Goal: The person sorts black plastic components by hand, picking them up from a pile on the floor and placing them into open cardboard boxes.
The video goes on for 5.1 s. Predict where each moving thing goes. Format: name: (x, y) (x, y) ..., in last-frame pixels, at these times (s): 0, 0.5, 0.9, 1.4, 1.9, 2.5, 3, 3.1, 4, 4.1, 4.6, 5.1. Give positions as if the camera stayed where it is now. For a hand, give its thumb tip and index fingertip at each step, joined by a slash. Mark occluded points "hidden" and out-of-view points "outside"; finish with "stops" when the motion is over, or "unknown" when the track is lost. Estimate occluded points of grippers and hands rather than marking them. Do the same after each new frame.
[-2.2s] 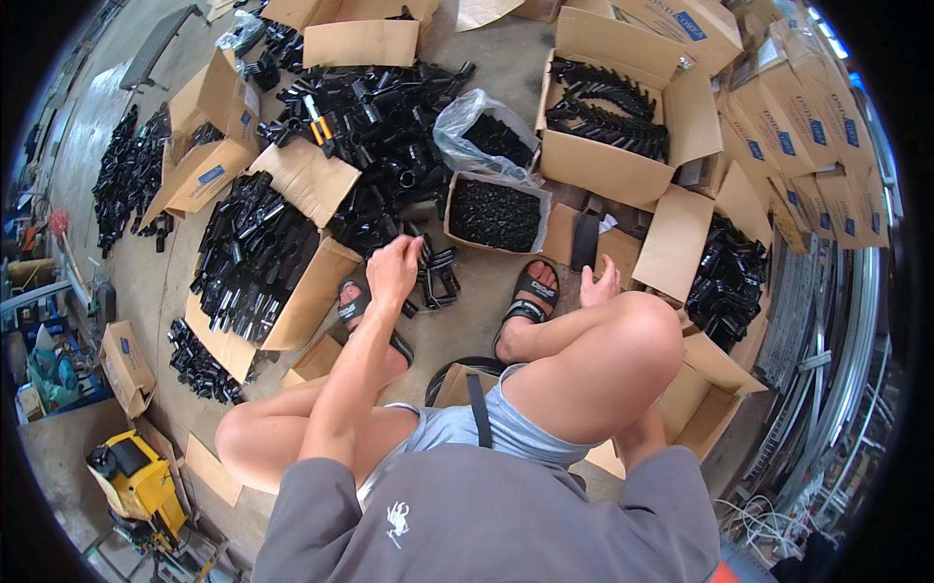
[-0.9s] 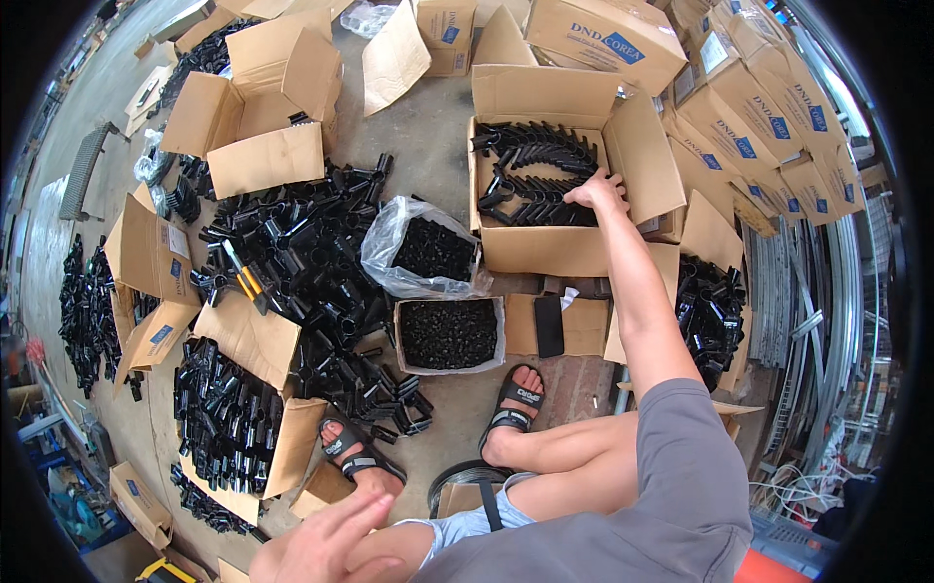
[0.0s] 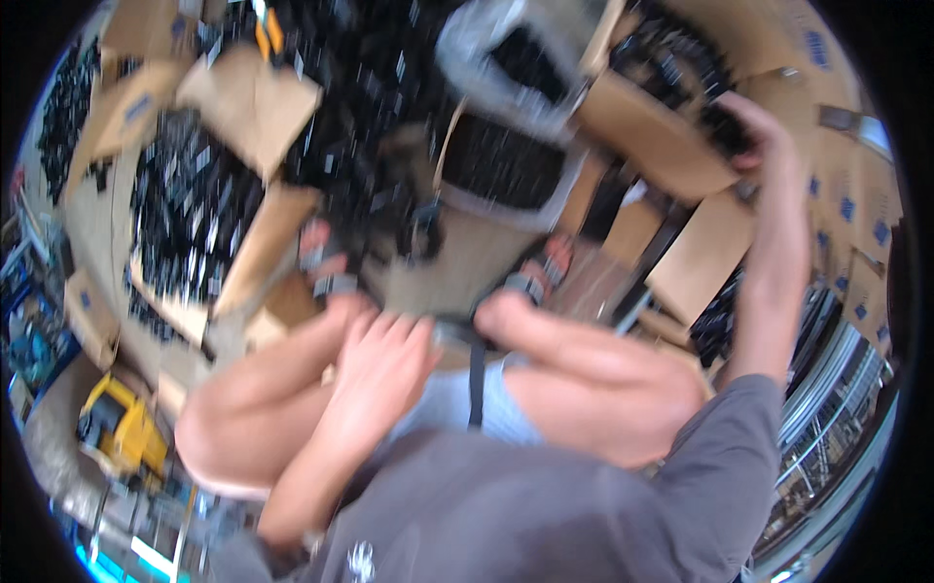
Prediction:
long stack of nested black clamp halves: (703, 82) (694, 121) (475, 288) (465, 268) (471, 281) stops
short stack of nested black clamp halves: (652, 69) (652, 69) (652, 69) (652, 69) (652, 69) (619, 64) (653, 95) (670, 101) (485, 281) (479, 288) (445, 337) (445, 337)
small open cardboard box: (285, 310) (285, 310) (285, 310) (285, 310) (285, 310) (285, 310) (285, 310) (285, 310) (285, 310) (285, 310) (285, 310) (295, 358)
black metal clamp half: hidden hidden hidden hidden hidden hidden hidden hidden hidden (527, 267) (518, 254) (517, 250)
left hand: (431, 360)/(426, 332) (437, 388)/(437, 381) (436, 382)/(435, 376) (417, 564)/(418, 568) (470, 476)/(474, 459) (493, 484)/(527, 438) (474, 507)/(510, 463) (478, 510)/(514, 457) (363, 467)/(339, 423) (360, 453)/(334, 406) (172, 428)/(135, 387) (313, 328)/(265, 327)
right hand: (715, 98)/(710, 117) (695, 151)/(667, 138) (470, 309)/(482, 281) (485, 252)/(510, 233) (648, 96)/(665, 107) (632, 63)/(657, 66) (661, 81)/(682, 86) (674, 82)/(678, 87) (506, 280)/(527, 257) (512, 284)/(533, 261) (501, 261)/(504, 237) (501, 252)/(501, 236)

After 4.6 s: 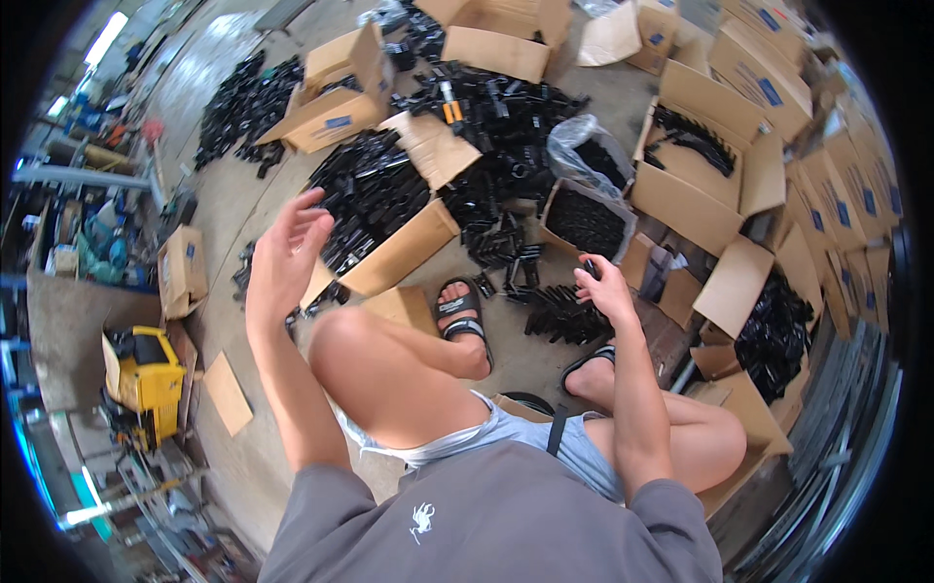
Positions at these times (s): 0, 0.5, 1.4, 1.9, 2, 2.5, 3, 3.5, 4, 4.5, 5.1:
small open cardboard box: (398, 309) (391, 329) (284, 368) stops
black metal clamp half: (590, 270) (589, 276) (576, 261) (459, 161) (445, 147) (457, 164) (532, 200) (542, 212) (549, 214) (518, 174) (483, 162)
black metal clamp half: hidden hidden (552, 264) (482, 215) (474, 196) (528, 248) (536, 223) (536, 227) (532, 229) (501, 192) (459, 169)
left hand: (331, 220)/(319, 191) (415, 313)/(375, 298) (294, 242)/(282, 224) (464, 176)/(474, 173) (456, 159)/(465, 154) (463, 205)/(461, 176) (516, 228)/(522, 195) (526, 240)/(533, 197) (535, 261)/(534, 231) (509, 216)/(504, 193) (465, 204)/(456, 169)
right hand: (578, 270)/(580, 260) (578, 275)/(578, 269) (589, 244)/(587, 240) (522, 230)/(534, 197) (544, 235)/(551, 217) (544, 245)/(545, 242) (558, 220)/(556, 213) (563, 222)/(567, 202) (570, 221)/(569, 207) (635, 195)/(626, 193) (605, 169)/(607, 169)

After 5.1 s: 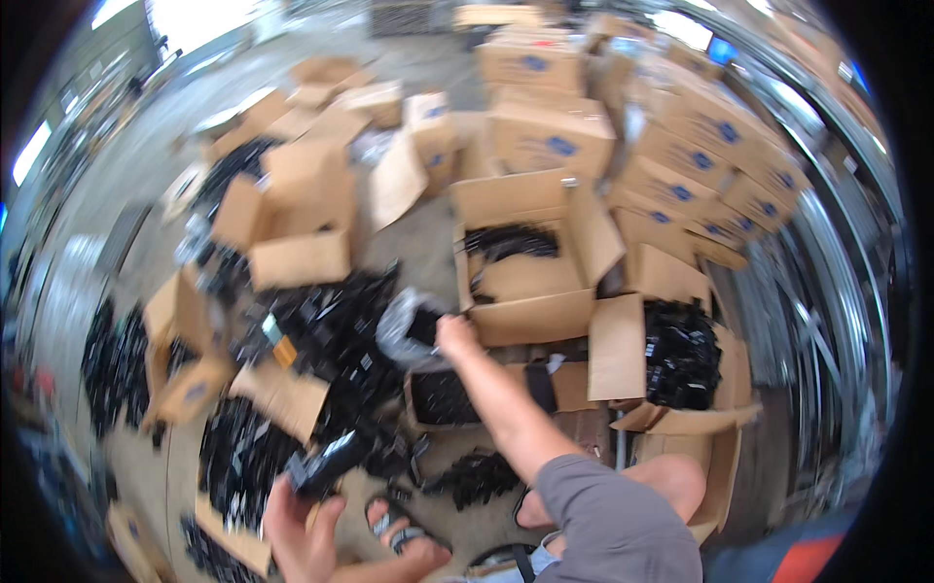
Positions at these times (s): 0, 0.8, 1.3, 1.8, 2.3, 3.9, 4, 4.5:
black metal clamp half: (330, 461) (334, 427) (344, 467) (358, 480) (360, 474) (389, 455) (370, 451) (327, 438)
black metal clamp half: (315, 478) (328, 444) (342, 487) (355, 498) (360, 492) (397, 494) (383, 498) (350, 482)
left hand: (337, 506)/(313, 478) (337, 467)/(316, 442) (363, 504)/(330, 472) (373, 511)/(342, 483) (373, 506)/(343, 479) (373, 477)/(376, 455) (353, 469)/(354, 448) (321, 457)/(318, 446)
right hand: (446, 330)/(447, 328) (365, 405)/(360, 392) (375, 459)/(371, 451) (394, 462)/(392, 459) (399, 456)/(395, 453) (410, 446)/(410, 432) (435, 373)/(433, 368) (459, 405)/(462, 397)

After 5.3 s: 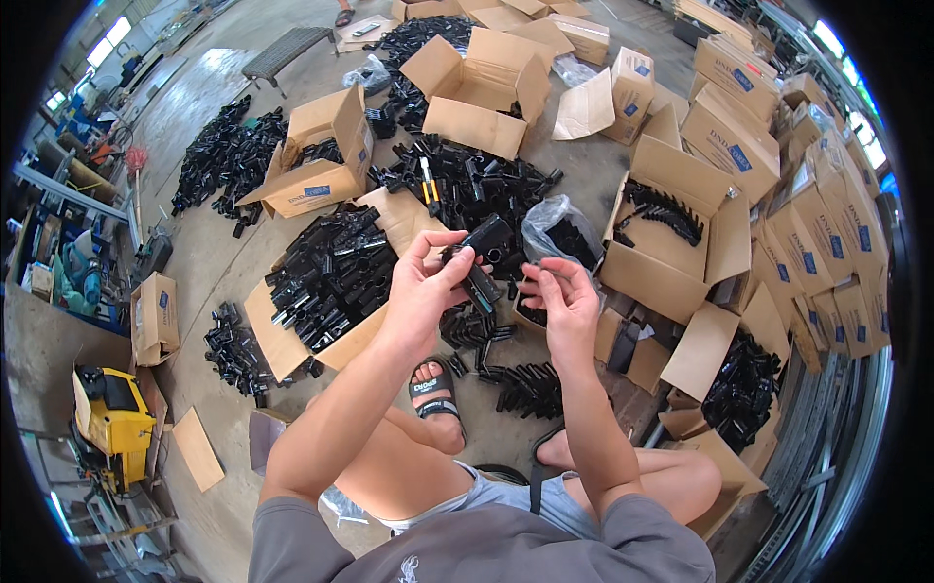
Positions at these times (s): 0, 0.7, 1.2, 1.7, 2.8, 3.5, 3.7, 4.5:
black metal clamp half: (483, 238) (490, 240) (498, 243) (504, 246) stops
black metal clamp half: (479, 287) (486, 290) (494, 293) (502, 297) hidden (490, 292) stops
left hand: (469, 250)/(465, 240) (478, 258)/(473, 236) (488, 262)/(483, 239) (493, 261)/(488, 239) (493, 268)/(489, 248) (484, 261)/(480, 243) (487, 264)/(483, 245) (492, 266)/(488, 245)
right hand: (542, 273)/(541, 266) (502, 261)/(500, 250) (505, 264)/(508, 254) stops

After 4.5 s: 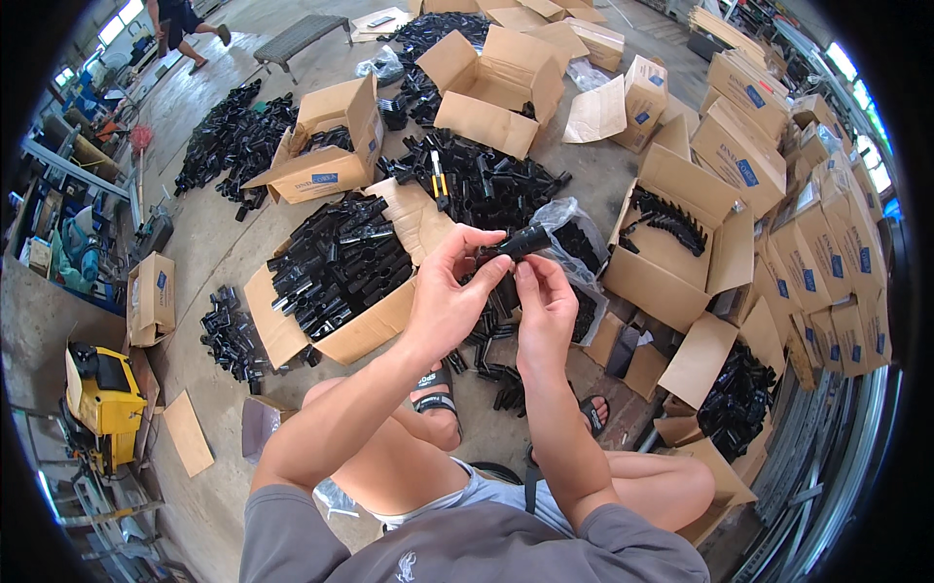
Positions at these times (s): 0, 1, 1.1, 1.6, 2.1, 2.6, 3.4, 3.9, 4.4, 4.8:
black metal clamp half: (520, 243) (518, 243) (517, 244) (514, 257) (509, 270) (534, 292) (557, 307) (556, 311) (545, 317) (538, 315)
black metal clamp half: (505, 290) (502, 292) (499, 293) (488, 267) (492, 276) (521, 299) (539, 317) (542, 318) hidden hidden
left hand: (505, 262)/(502, 241) (501, 262)/(500, 241) (499, 261)/(497, 240) (500, 270)/(502, 246) (508, 281)/(499, 235) (539, 319)/(507, 275) (543, 329)/(534, 312) (536, 330)/(535, 299) (527, 335)/(533, 306) (524, 334)/(531, 304)
right hand: (523, 265)/(520, 257) (517, 266)/(513, 260) (527, 260)/(514, 257) (570, 247)/(566, 244) (579, 233)/(570, 238) (591, 268)/(576, 268) (613, 302)/(602, 299) (611, 302)/(608, 296) (558, 314)/(561, 309) (549, 318)/(551, 312)

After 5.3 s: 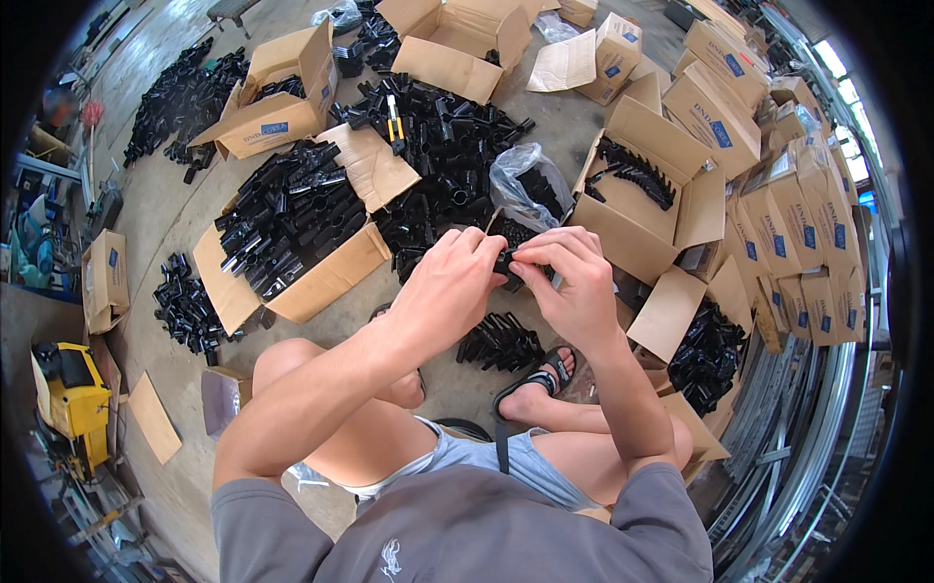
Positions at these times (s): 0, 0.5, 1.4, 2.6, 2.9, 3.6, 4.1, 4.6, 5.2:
black metal clamp half: (506, 261) (500, 226) (525, 188) (475, 223) (479, 225) (488, 230) (493, 233) (485, 236) (485, 239)
black metal clamp half: hidden (508, 247) (500, 218) (454, 253) (455, 255) (457, 257) stops
left hand: (492, 279)/(501, 245) (486, 243)/(490, 208) (477, 214)/(496, 204) (444, 267)/(438, 240) (447, 269)/(437, 239) (454, 272)/(440, 241) (457, 273)/(445, 241) (449, 273)/(435, 244) (449, 277)/(440, 244)
right hand: (522, 264)/(529, 253) (519, 256)/(517, 235) (532, 265)/(537, 261) (470, 258)/(475, 245) (472, 256)/(480, 244) (476, 260)/(483, 245) (477, 256)/(483, 247) (475, 259)/(479, 252) (481, 265)/(489, 254)

